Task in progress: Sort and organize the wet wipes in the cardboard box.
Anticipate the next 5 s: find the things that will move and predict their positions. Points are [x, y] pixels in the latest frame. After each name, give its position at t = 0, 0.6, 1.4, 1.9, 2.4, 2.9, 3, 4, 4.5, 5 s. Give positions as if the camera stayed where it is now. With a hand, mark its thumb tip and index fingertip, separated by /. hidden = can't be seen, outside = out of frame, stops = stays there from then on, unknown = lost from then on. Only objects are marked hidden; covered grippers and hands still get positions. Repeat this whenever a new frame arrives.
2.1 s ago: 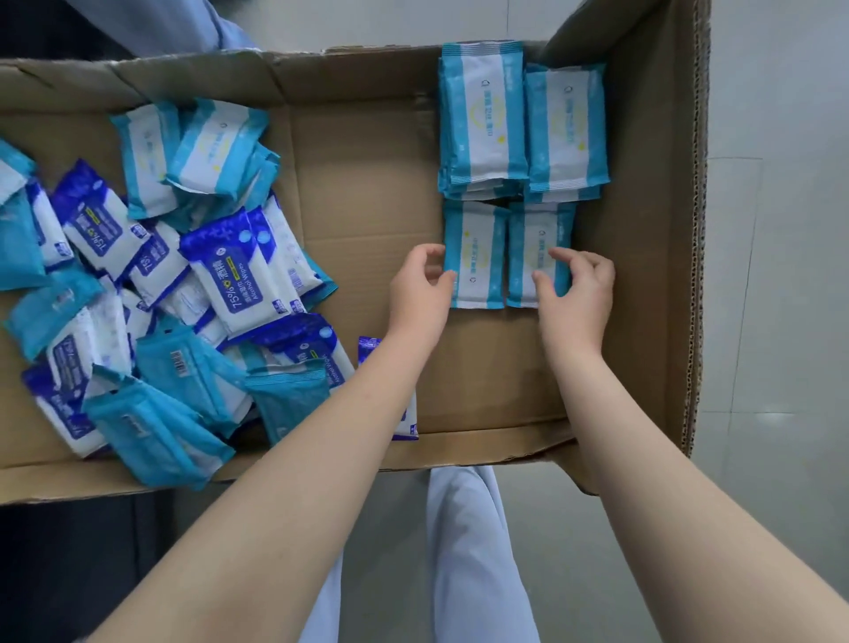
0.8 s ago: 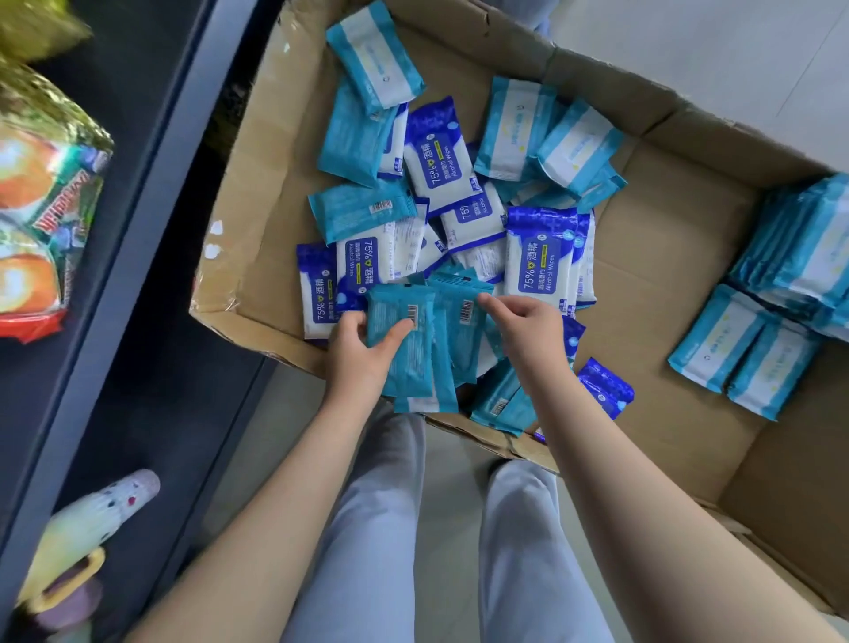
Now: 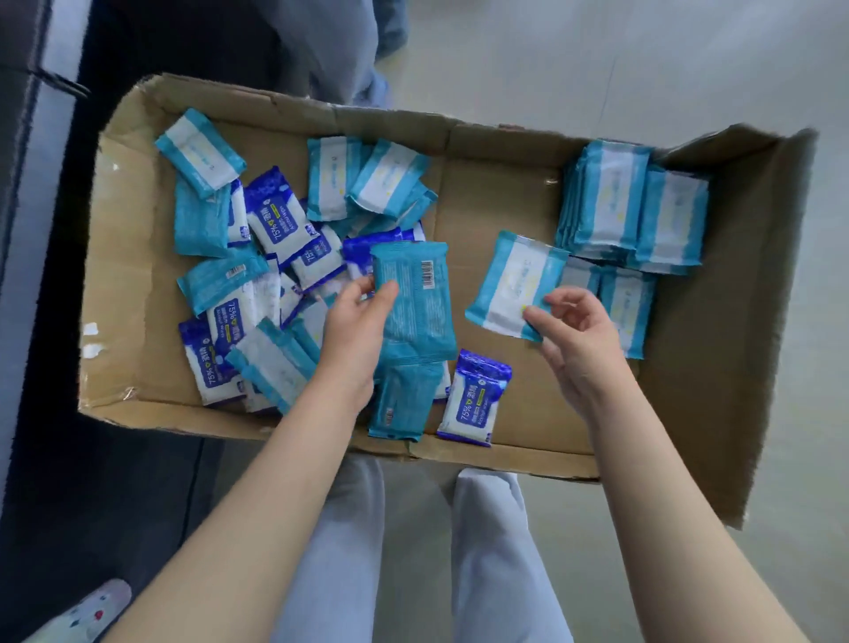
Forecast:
teal wet wipe pack: [413, 302] [562, 300] [586, 306] [586, 306] [586, 306] [586, 306] [586, 306] hidden hidden hidden
teal wet wipe pack: [517, 285] [638, 312] [629, 317] [629, 317] [629, 317] hidden hidden hidden hidden hidden
teal wet wipe pack: [271, 365] [271, 365] [306, 378] [289, 388] [351, 340] [577, 315] [579, 311] [573, 306] stops
teal wet wipe pack: [313, 329] [313, 329] [313, 329] [333, 347] [457, 308] [648, 326] [646, 322] stops
teal wet wipe pack: hidden hidden hidden [273, 361] [273, 361] [273, 361] [273, 361] [281, 363] [288, 369] [481, 325]
teal wet wipe pack: [405, 400] [405, 400] [405, 400] [405, 400] [405, 400] [405, 400] [405, 400] [405, 400] [410, 393] [595, 334]
left hand: [392, 283]/[392, 279] [550, 288]/[545, 278] [290, 355]/[249, 348] [266, 365]/[257, 373] [334, 318]/[323, 304] [564, 305]/[554, 298] [565, 300]/[556, 293] [295, 364]/[256, 360] [281, 372]/[268, 365] [464, 334]/[466, 317]
right hand: [525, 312]/[545, 299] [651, 331]/[652, 314] [386, 330]/[395, 319] [348, 342]/[350, 341] [480, 315]/[471, 308] [670, 337]/[668, 328] [668, 333]/[666, 325] [422, 405]/[441, 398] [417, 393]/[429, 397] [617, 335]/[628, 327]

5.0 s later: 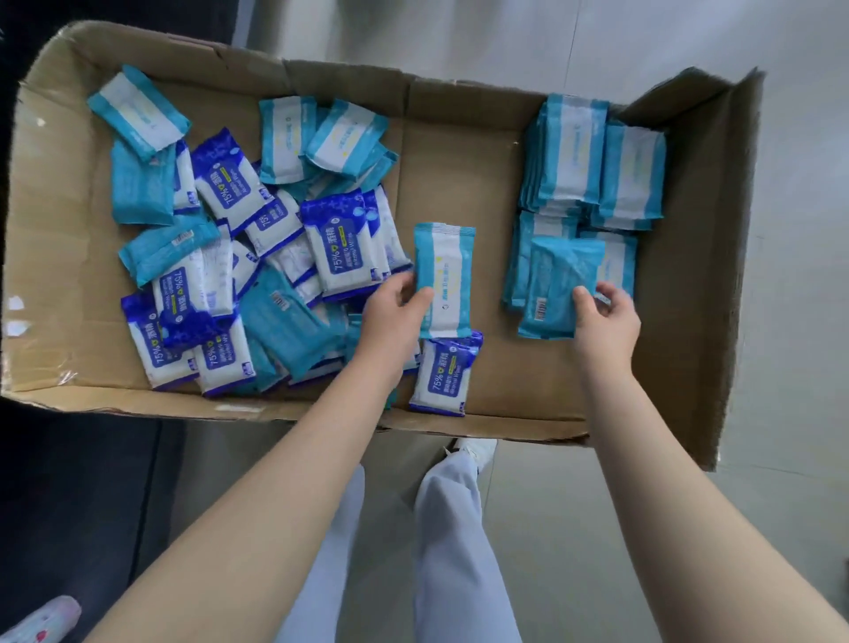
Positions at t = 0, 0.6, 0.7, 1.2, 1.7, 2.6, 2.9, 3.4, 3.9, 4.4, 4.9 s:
teal wet wipe pack: [444, 280] [550, 259] [549, 256] [549, 256] [549, 256] [549, 256] [549, 256] hidden hidden hidden hidden
teal wet wipe pack: [561, 288] [611, 274] [610, 274] [610, 274] [610, 274] [610, 274] hidden hidden hidden hidden hidden
teal wet wipe pack: [285, 322] [285, 322] [285, 322] [285, 322] [290, 315] [360, 295] [504, 267] [550, 257] stops
teal wet wipe pack: hidden [379, 359] [379, 359] [379, 359] [374, 361] [518, 305] [605, 286] [610, 266] stops
left hand: [427, 289]/[429, 273] [527, 258]/[516, 245] [513, 263]/[504, 251] [268, 317]/[238, 317] [298, 333]/[250, 324] [358, 305]/[360, 298] [488, 283]/[490, 266] [521, 254]/[510, 237] [268, 276]/[258, 271] [288, 316]/[252, 301] [291, 310]/[268, 305]
right hand: [582, 284]/[593, 278] [643, 263]/[654, 255] [632, 263]/[651, 258] [393, 359]/[413, 351] [391, 359]/[400, 363] [532, 311]/[541, 304] [626, 281]/[623, 272] [631, 263]/[651, 255] [431, 343]/[438, 333] [390, 351]/[395, 354] [417, 343]/[412, 347]

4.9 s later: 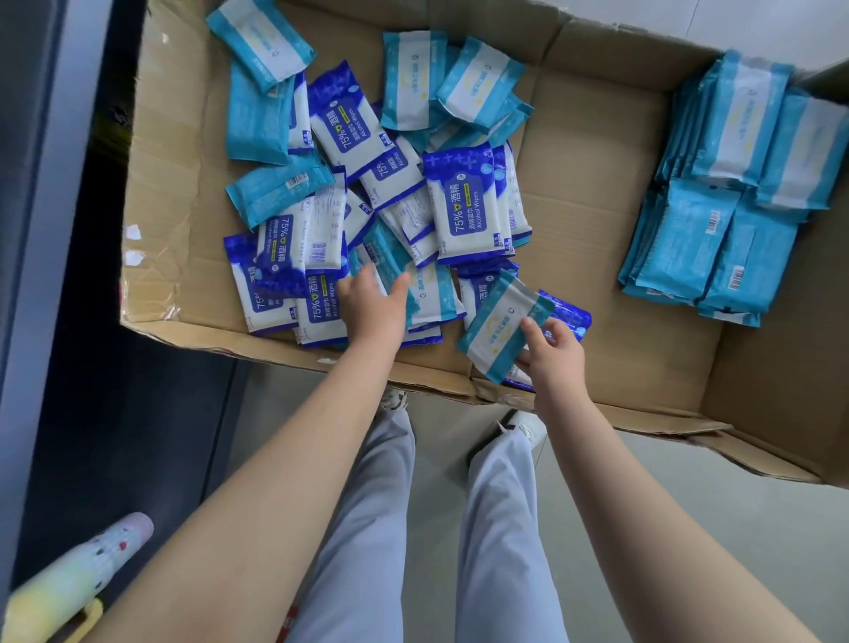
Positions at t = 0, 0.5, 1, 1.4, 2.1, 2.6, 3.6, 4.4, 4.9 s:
teal wet wipe pack: [389, 262] [386, 268] [464, 261] [623, 239] [702, 240] stops
teal wet wipe pack: [505, 327] [521, 329] [581, 326] [732, 305] [765, 257] stops
teal wet wipe pack: [374, 296] [374, 296] [374, 296] [374, 296] [374, 296] [374, 296] [346, 289] [424, 316] [648, 347]
teal wet wipe pack: [432, 292] [432, 292] [432, 292] [432, 292] [432, 292] [432, 292] [416, 290] [535, 322] [683, 371]
left hand: [399, 269]/[370, 262] [391, 264]/[380, 270] [452, 271]/[457, 261] [618, 237]/[616, 229] [694, 229]/[681, 220] [485, 244]/[473, 229] [362, 280]/[315, 287] [415, 305]/[404, 297] [631, 333]/[632, 325]
right hand: [528, 318]/[523, 322] [545, 319]/[541, 323] [613, 305]/[598, 310] [754, 295]/[751, 288] [802, 240]/[820, 227] [636, 268]/[652, 246] [423, 287]/[444, 280] [556, 337]/[558, 323] [703, 390]/[711, 377]

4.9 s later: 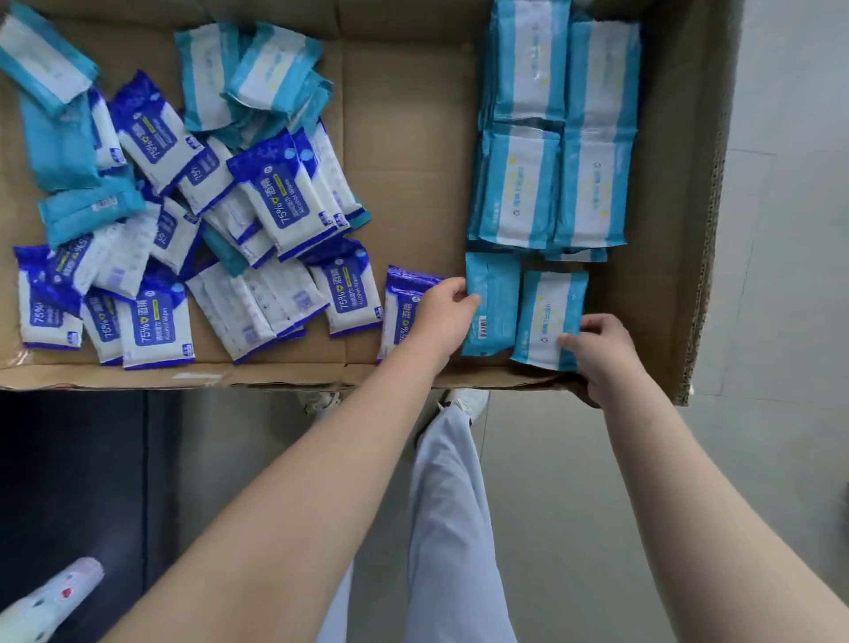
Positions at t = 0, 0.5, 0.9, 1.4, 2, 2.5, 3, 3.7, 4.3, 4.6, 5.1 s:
teal wet wipe pack: [491, 304] [512, 298] [490, 295] [490, 295] [490, 295] [490, 295] [490, 295] hidden hidden hidden hidden
teal wet wipe pack: [549, 320] [561, 310] [566, 311] [566, 311] [566, 311] [566, 311] hidden hidden hidden hidden hidden
teal wet wipe pack: [60, 143] [60, 143] [60, 143] [60, 143] [51, 139] [105, 175] [420, 302] [512, 298] [515, 289] stops
teal wet wipe pack: [273, 68] [273, 68] [273, 68] [273, 68] [272, 69] [280, 103] [530, 310] [573, 303] [565, 291] stops
left hand: [474, 293]/[480, 284] [488, 289]/[472, 278] [308, 270]/[308, 265] [66, 179]/[60, 182] [56, 135]/[44, 152] [81, 176]/[96, 174] [395, 305]/[402, 297] [494, 296]/[482, 286] [296, 243]/[288, 233] [135, 153]/[132, 149] [39, 53]/[23, 75]
right hand: [561, 336]/[568, 321] [578, 312]/[594, 301] [463, 274]/[482, 250] [201, 142]/[252, 120] [249, 92]/[292, 83] [272, 121]/[286, 128] [531, 327]/[535, 322] [585, 310]/[598, 305] [454, 258]/[484, 249] [272, 142]/[312, 128] [195, 75]/[245, 67]

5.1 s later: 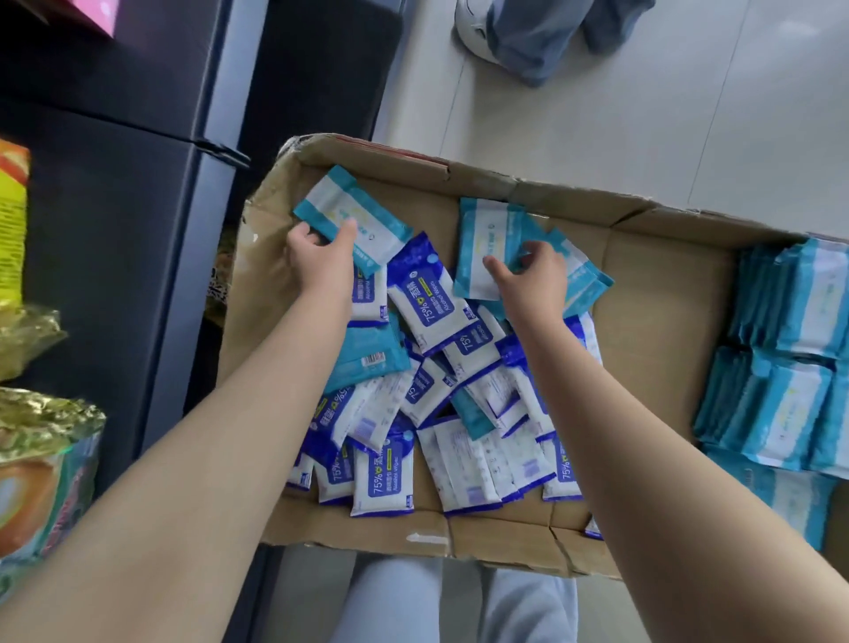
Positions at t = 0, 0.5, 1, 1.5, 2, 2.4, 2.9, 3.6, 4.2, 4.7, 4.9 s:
teal wet wipe pack: [352, 220] [370, 231] [562, 452] [731, 530] [760, 507] [758, 495] stops
teal wet wipe pack: [488, 249] [507, 266] [657, 437] [801, 533] [800, 513] [803, 509] [803, 509] [803, 509] [803, 509] hidden hidden
teal wet wipe pack: [531, 265] [531, 265] [531, 265] [531, 265] [531, 265] [531, 265] [531, 265] [513, 268] [553, 324] [734, 542] [757, 539]
teal wet wipe pack: [573, 268] [573, 268] [573, 268] [573, 268] [573, 268] [573, 268] [573, 268] [564, 274] [680, 339] [834, 571] [845, 555]
left hand: [354, 218]/[317, 224] [359, 238]/[340, 230] [536, 439]/[541, 426] [710, 505]/[699, 493] [732, 484]/[707, 465] [643, 476]/[641, 472] [509, 299]/[492, 281] [513, 268]/[481, 256] [543, 316]/[535, 301] [699, 513]/[706, 511] [731, 513]/[727, 504]
right hand: [487, 253]/[523, 243] [514, 276]/[525, 275] [671, 466]/[664, 448] [825, 557]/[820, 541] [834, 534]/[839, 522] [790, 518]/[800, 495] [619, 339]/[630, 327] [592, 272]/[581, 269] [724, 318]/[700, 313] outside/[842, 544] outside

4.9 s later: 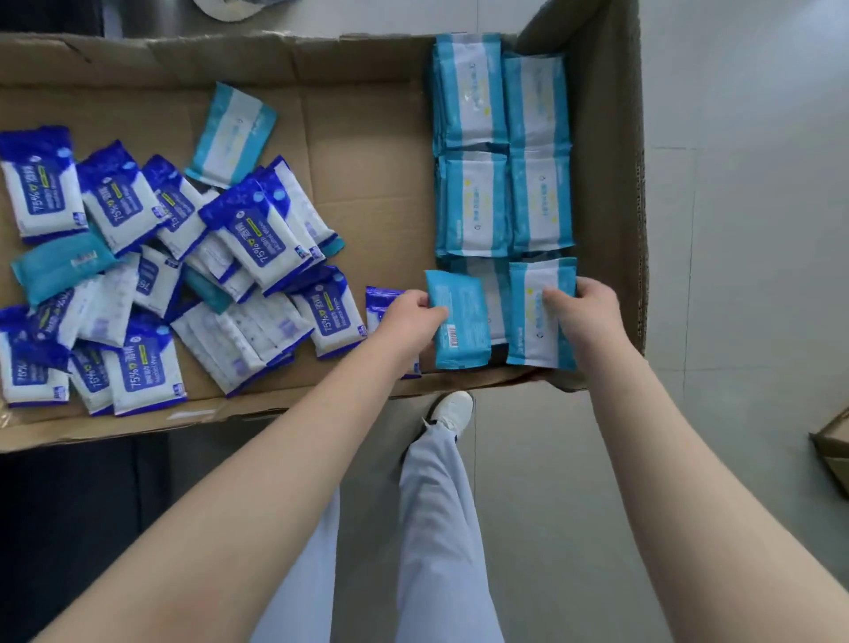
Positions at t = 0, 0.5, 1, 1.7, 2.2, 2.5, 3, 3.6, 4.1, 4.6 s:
teal wet wipe pack: [458, 318] [491, 307] [467, 298] [467, 298] [467, 298] [467, 298] [467, 298] [467, 298] hidden hidden
teal wet wipe pack: [62, 264] [62, 264] [62, 264] [62, 264] [85, 262] [65, 279] [58, 264] [392, 310] [487, 305] [488, 304]
teal wet wipe pack: [231, 135] [231, 135] [231, 135] [231, 135] [219, 139] [210, 137] [191, 139] [497, 303] [554, 303] [552, 303]
left hand: [444, 307]/[444, 303] [473, 298]/[462, 290] [333, 295]/[325, 286] [60, 248]/[52, 241] [76, 257]/[44, 248] [50, 263]/[19, 275] [37, 254]/[38, 250] [377, 313]/[383, 301] [468, 304]/[464, 292] [475, 312]/[460, 276]
right hand: [547, 285]/[543, 284] [557, 284]/[567, 271] [474, 290]/[489, 273] [210, 207]/[249, 193] [211, 157]/[262, 160] [198, 145]/[245, 160] [206, 158]/[229, 160] [512, 306]/[504, 311] [576, 299]/[567, 296] [570, 301]/[588, 281]

